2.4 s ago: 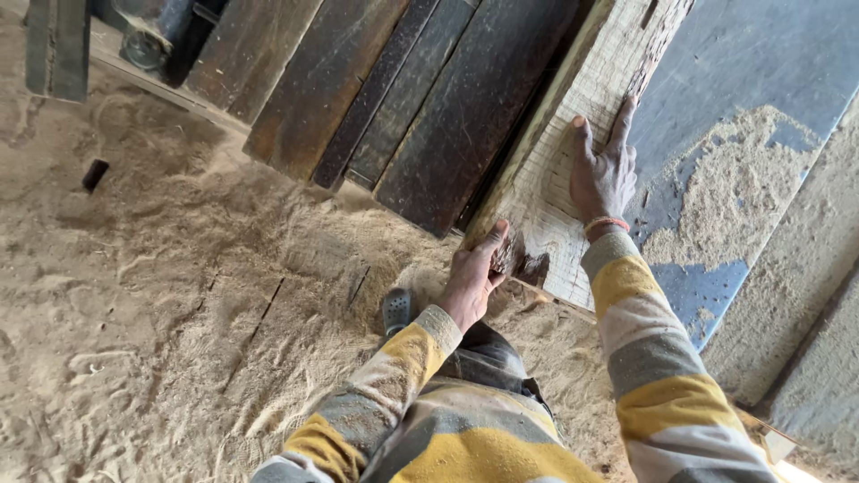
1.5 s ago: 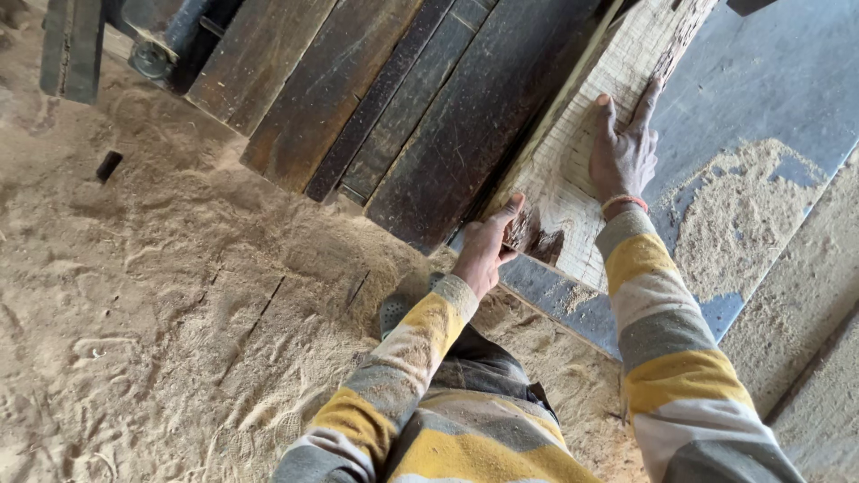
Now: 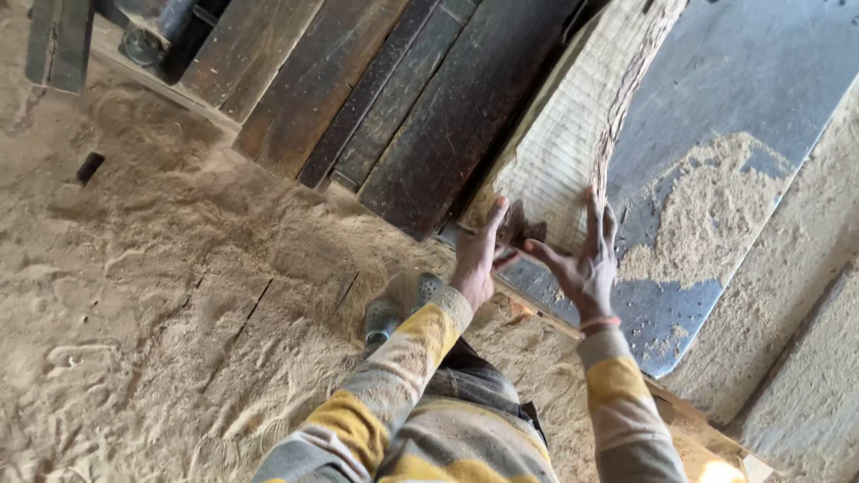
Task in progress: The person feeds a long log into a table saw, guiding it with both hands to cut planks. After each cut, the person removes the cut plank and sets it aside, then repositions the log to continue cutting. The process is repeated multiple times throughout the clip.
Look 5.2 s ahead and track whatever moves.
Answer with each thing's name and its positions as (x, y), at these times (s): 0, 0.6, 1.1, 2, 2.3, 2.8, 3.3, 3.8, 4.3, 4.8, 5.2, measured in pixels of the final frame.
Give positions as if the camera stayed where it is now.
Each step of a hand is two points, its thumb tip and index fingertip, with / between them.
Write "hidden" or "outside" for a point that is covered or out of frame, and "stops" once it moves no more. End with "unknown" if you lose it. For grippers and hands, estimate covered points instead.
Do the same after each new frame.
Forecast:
long bark-edged log slab: (580, 121) (613, 127) (629, 109) (652, 40) (664, 12) outside outside outside outside outside (686, 52)
left hand: (499, 201)/(474, 217) (545, 214)/(551, 238) (562, 193)/(568, 219) (588, 126)/(592, 158) (603, 94)/(607, 128) (614, 65)/(616, 101) (631, 37)/(632, 76) (636, 16)/(627, 64) (640, 15)/(633, 54) (590, 146)/(576, 125) (478, 247)/(464, 193)
right hand: (533, 243)/(602, 186) (559, 240)/(626, 194) (574, 220)/(644, 172) (596, 160)/(667, 107) (612, 127)/(685, 74) (627, 98)/(698, 43) (642, 74)/(726, 19) (650, 52)/(738, 2) (657, 24)/outside (694, 18)/outside (676, 89)/(751, 50)

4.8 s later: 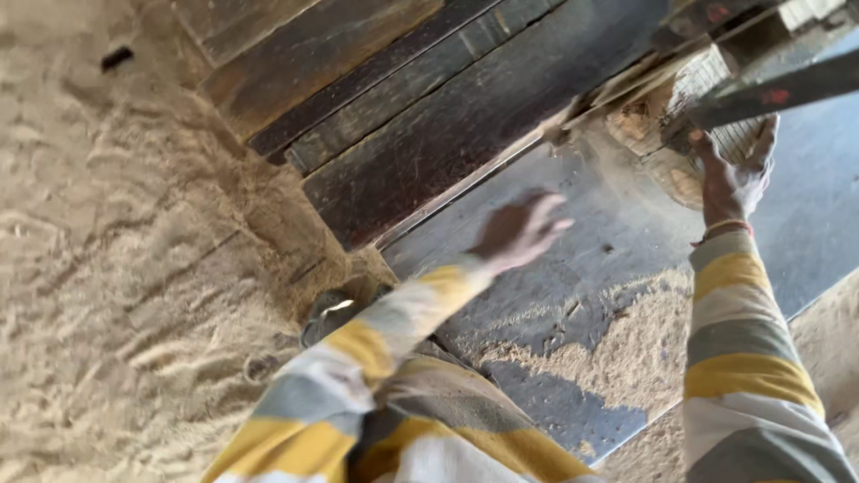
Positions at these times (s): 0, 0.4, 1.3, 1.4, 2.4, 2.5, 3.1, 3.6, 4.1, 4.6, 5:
long bark-edged log slab: (698, 101) (678, 165) (445, 350) (436, 354) (384, 382) (382, 383) (363, 391) (369, 381) (366, 384) (369, 373) (377, 370)
left hand: (568, 221)/(561, 197) (434, 282)/(436, 226) (325, 356)/(333, 357) (282, 390)/(291, 393) outside outside outside/(180, 478) outside/(180, 467) outside/(185, 468) outside/(183, 455) outside/(184, 454)
right hand: (692, 137)/(776, 116) (660, 195)/(734, 182) outside outside outside outside (320, 402)/(395, 405) (325, 387)/(399, 394) (320, 386)/(401, 397) (326, 385)/(405, 392) (336, 378)/(408, 393)

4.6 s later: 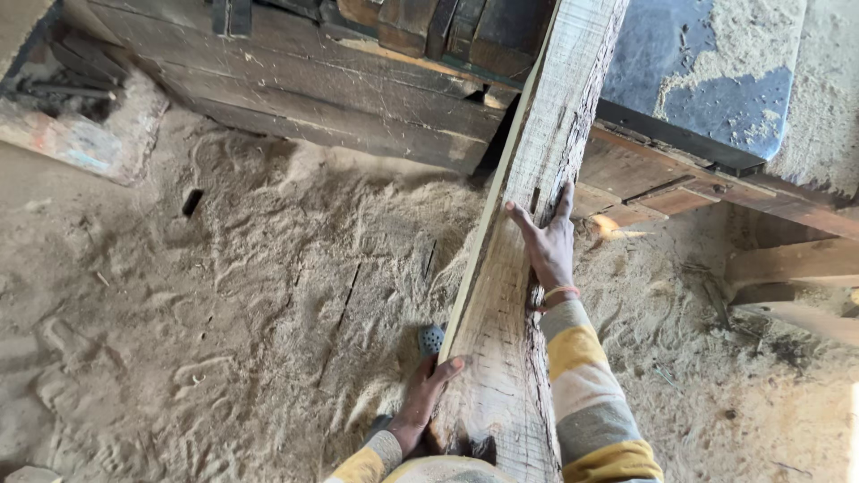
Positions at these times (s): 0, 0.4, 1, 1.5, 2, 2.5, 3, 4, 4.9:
long bark-edged log slab: (537, 181) (542, 174) (540, 171) (536, 168) (540, 158) (542, 147) (539, 144) (538, 131) (516, 181)
left hand: (455, 362)/(443, 348) (454, 361)/(442, 347) (453, 357)/(442, 342) (456, 349)/(442, 335) (454, 340)/(438, 329) (448, 331)/(429, 326) (448, 326)/(438, 323) (446, 307)/(427, 307) (439, 315)/(445, 311)
right hand: (510, 210)/(578, 186) (513, 203)/(582, 184) (514, 198)/(580, 180) (510, 190)/(579, 172) (510, 181)/(579, 166) (510, 169)/(582, 159) (509, 165)/(581, 153) (511, 149)/(579, 141) (478, 302)/(535, 264)

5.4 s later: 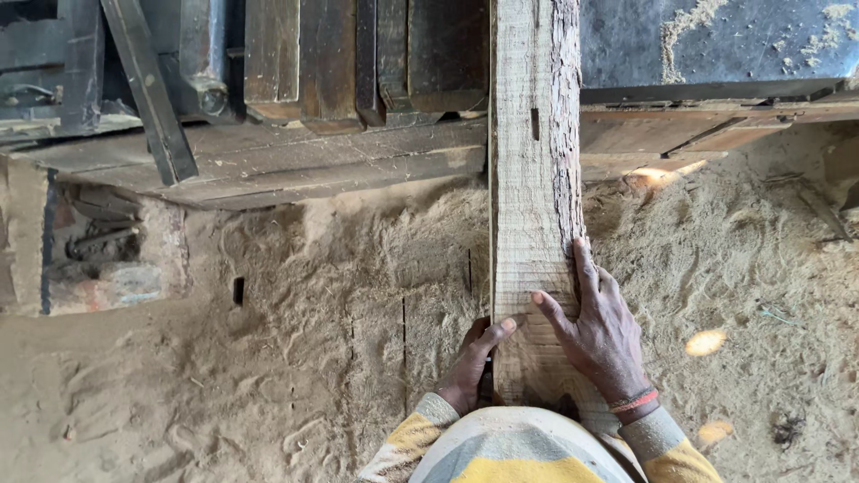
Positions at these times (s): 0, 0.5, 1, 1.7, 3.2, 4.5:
long bark-edged log slab: (537, 168) (527, 158) (526, 146) (526, 141) (519, 123) (535, 107)
left hand: (505, 323)/(515, 321) (471, 221)/(491, 224) (477, 208)/(498, 223) (477, 202)/(494, 220) (475, 211)/(475, 216) (533, 291)/(482, 212)
right hand: (537, 298)/(588, 240) (525, 267)/(577, 211) (528, 250)/(577, 195) (529, 246)/(579, 189) (548, 276)/(581, 194) (567, 249)/(598, 162)

